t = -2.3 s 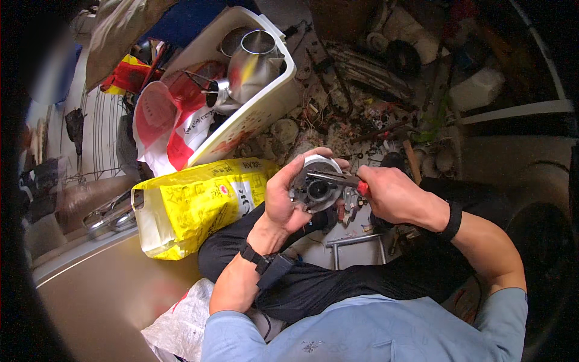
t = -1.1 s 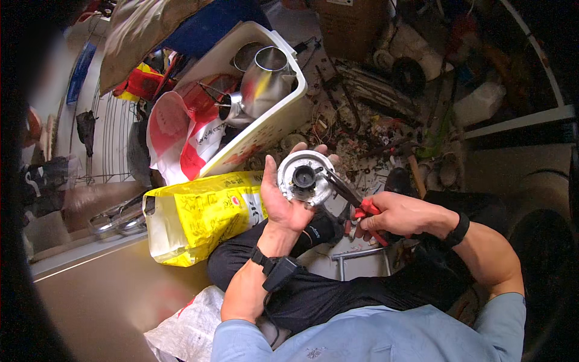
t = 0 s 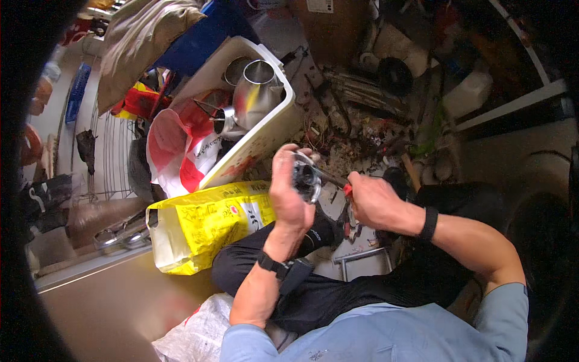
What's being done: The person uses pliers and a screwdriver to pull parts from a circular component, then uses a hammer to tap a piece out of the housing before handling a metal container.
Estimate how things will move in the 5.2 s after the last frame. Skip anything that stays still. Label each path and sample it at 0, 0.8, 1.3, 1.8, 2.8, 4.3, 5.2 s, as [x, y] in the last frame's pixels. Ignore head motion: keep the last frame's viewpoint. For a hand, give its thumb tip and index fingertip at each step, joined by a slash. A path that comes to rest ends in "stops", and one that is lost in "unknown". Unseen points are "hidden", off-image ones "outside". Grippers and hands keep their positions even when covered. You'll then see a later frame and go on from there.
round metal housing with black center: [305, 178] [286, 174] [293, 171] [297, 174] [302, 171] [297, 178] [300, 178]
red-handled long-nose pliers: [342, 185] [341, 200] [349, 193] [346, 186] [345, 191] [350, 186] [354, 194]
left hand: [286, 152]/[300, 143] [245, 156]/[287, 134] [257, 153]/[290, 137] [270, 159]/[293, 139] [299, 162]/[304, 144] [262, 158]/[299, 152] [261, 161]/[303, 144]
right hand: [355, 197]/[358, 189] [340, 223]/[331, 224] [363, 211]/[362, 200] [363, 199]/[364, 190] [363, 198]/[364, 191] [371, 198]/[371, 190] [380, 204]/[376, 194]

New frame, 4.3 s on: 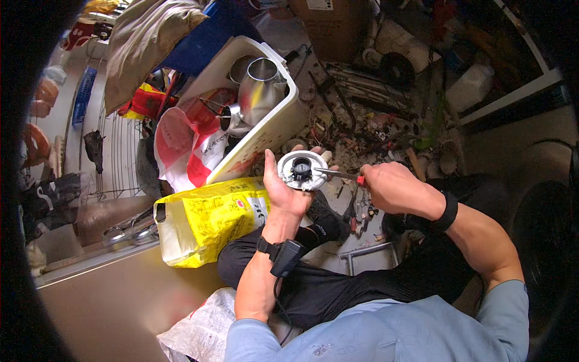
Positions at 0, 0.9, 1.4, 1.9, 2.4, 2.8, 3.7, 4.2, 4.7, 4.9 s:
round metal housing with black center: [302, 170] [304, 169] [303, 168] [310, 164] [306, 167] [303, 144] [262, 145] [348, 168] [353, 173] [353, 172]
red-handled long-nose pliers: [354, 177] [357, 184] [363, 187] [366, 192] [367, 189] [394, 130] [453, 182] [419, 229] hidden hidden
left hand: [267, 151]/[303, 145] [265, 153]/[306, 136] [266, 149]/[301, 132] [272, 148]/[311, 130] [282, 150]/[304, 136] [275, 126]/[297, 117] [246, 132]/[263, 122] [336, 169]/[335, 165] [349, 174]/[344, 177] [353, 177]/[348, 178]
right hand: [375, 189]/[375, 181] [383, 194]/[379, 184] [388, 199]/[386, 188] [392, 202]/[390, 191] [389, 195]/[390, 188] [408, 152]/[407, 147] [454, 202]/[456, 189] [414, 234]/[417, 234] [417, 201]/[420, 194] [421, 185]/[425, 177]

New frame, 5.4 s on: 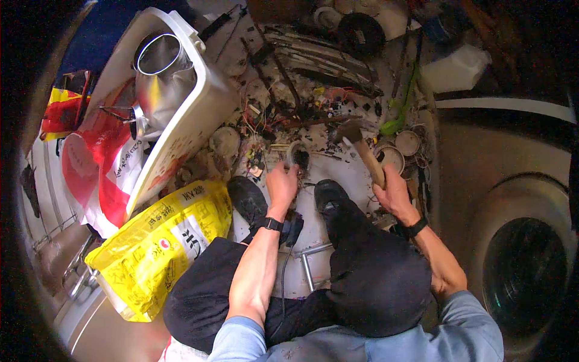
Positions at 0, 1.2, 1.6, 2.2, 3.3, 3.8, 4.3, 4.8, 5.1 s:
round metal housing with black center: [296, 158] [305, 170] [300, 157] [310, 160] [306, 167] [307, 165] [301, 162] [306, 157] [307, 159]
wooden-handled claw hammer: [369, 160] [338, 181] [342, 169] [347, 172] [342, 185] [341, 179] [340, 167] [339, 162] [343, 171]
left hand: [297, 167]/[287, 169] [305, 180]/[296, 178] [300, 171]/[292, 171] [309, 175]/[302, 173] [318, 167]/[313, 167] [307, 156]/[304, 149] [293, 153]/[293, 146] [300, 148]/[302, 139] [300, 153]/[301, 142]
right hand: [375, 184]/[381, 170] [353, 200]/[356, 189] [356, 194]/[362, 183] [363, 195]/[366, 191] [360, 204]/[367, 197] [355, 199]/[361, 194] [350, 193]/[360, 184] [350, 189]/[359, 179] [356, 194]/[366, 187]

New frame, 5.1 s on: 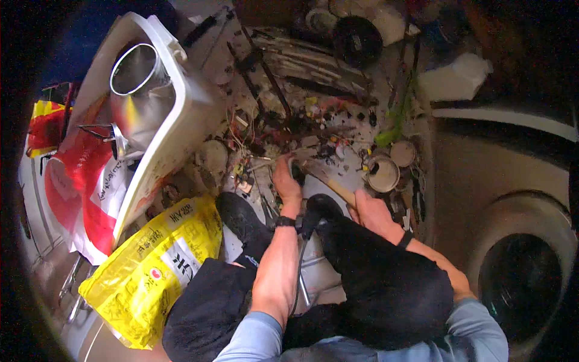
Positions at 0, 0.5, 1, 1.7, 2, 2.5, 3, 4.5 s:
round metal housing with black center: [296, 169] [287, 167] [361, 230] [361, 230] [348, 224] [353, 229] [356, 203] [294, 171]
wooden-handled claw hammer: [337, 187] [330, 188] [397, 205] [370, 225] [360, 213] [368, 212] [371, 180] [364, 194]
left hand: [288, 164]/[289, 152] [273, 162]/[281, 159] [308, 189]/[304, 191] [274, 211]/[267, 210] [256, 207]/[255, 205] [273, 207]/[271, 211] [304, 188]/[302, 186] [289, 175]/[283, 171]
right hand: [349, 206]/[359, 199] [349, 207]/[355, 199] [391, 223]/[402, 215] [368, 244]/[379, 237] [356, 229]/[366, 224] [361, 230]/[369, 225] [367, 206]/[374, 196] [367, 220]/[375, 204]

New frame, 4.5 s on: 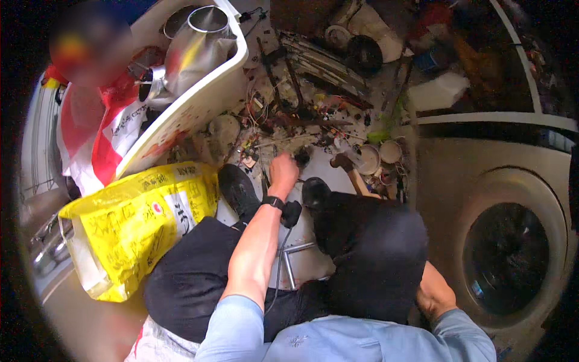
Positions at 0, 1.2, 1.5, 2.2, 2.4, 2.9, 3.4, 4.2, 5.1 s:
round metal housing with black center: [299, 157] [303, 151] [332, 160] [332, 160] [331, 153] [295, 145] [290, 142] [301, 145] [303, 145]
wooden-handled claw hammer: [358, 182] [342, 147] [345, 166] [367, 188] [365, 186] [338, 156] stops
left hand: [294, 161]/[289, 157] [293, 159]/[293, 157] [293, 165]/[295, 162] [325, 161]/[326, 152] [320, 158]/[319, 150] [291, 157]/[285, 157] [289, 153]/[284, 155] [299, 158]/[292, 157] [300, 154]/[295, 154]
right hand: [360, 204]/[367, 192] [345, 171]/[354, 162] [349, 186]/[360, 181] [367, 205]/[375, 205] [364, 202]/[371, 199] [341, 178]/[349, 170] [341, 177]/[351, 172] [342, 172]/[351, 163] [343, 174]/[352, 165]

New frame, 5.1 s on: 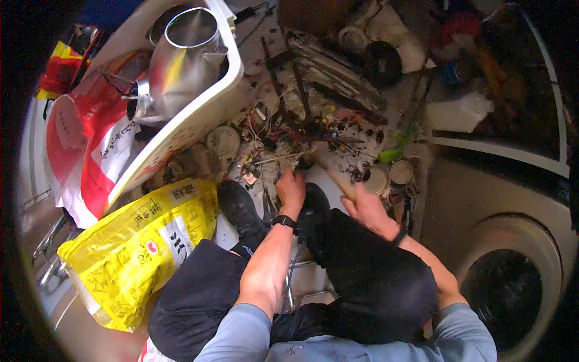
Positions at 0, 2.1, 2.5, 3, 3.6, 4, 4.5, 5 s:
round metal housing with black center: [302, 164] [332, 168] [342, 163] [333, 161] stops
wooden-handled claw hammer: [339, 179] [398, 242] [398, 242] [398, 242] [398, 242] [398, 242] hidden hidden
larger round metal lid: [376, 179] [376, 179] [378, 183] [367, 200] [342, 187] [327, 181] [315, 179] [365, 230]
smaller round metal lid: [402, 171] [402, 171] [402, 171] [402, 171] [402, 171] [402, 171] [358, 176] [426, 172]
left hand: [299, 171]/[293, 170] [328, 176]/[325, 182] [336, 173]/[336, 179] [351, 185]/[348, 185] [332, 190]/[333, 182] [315, 171]/[312, 165] [305, 170]/[307, 162] [343, 184]/[366, 156]
right hand: [344, 200]/[355, 191] [375, 227]/[377, 227] [382, 183]/[386, 184] [368, 203]/[371, 202] [374, 184]/[380, 177] [363, 183]/[373, 178] [370, 177]/[376, 171] [459, 173]/[463, 147]

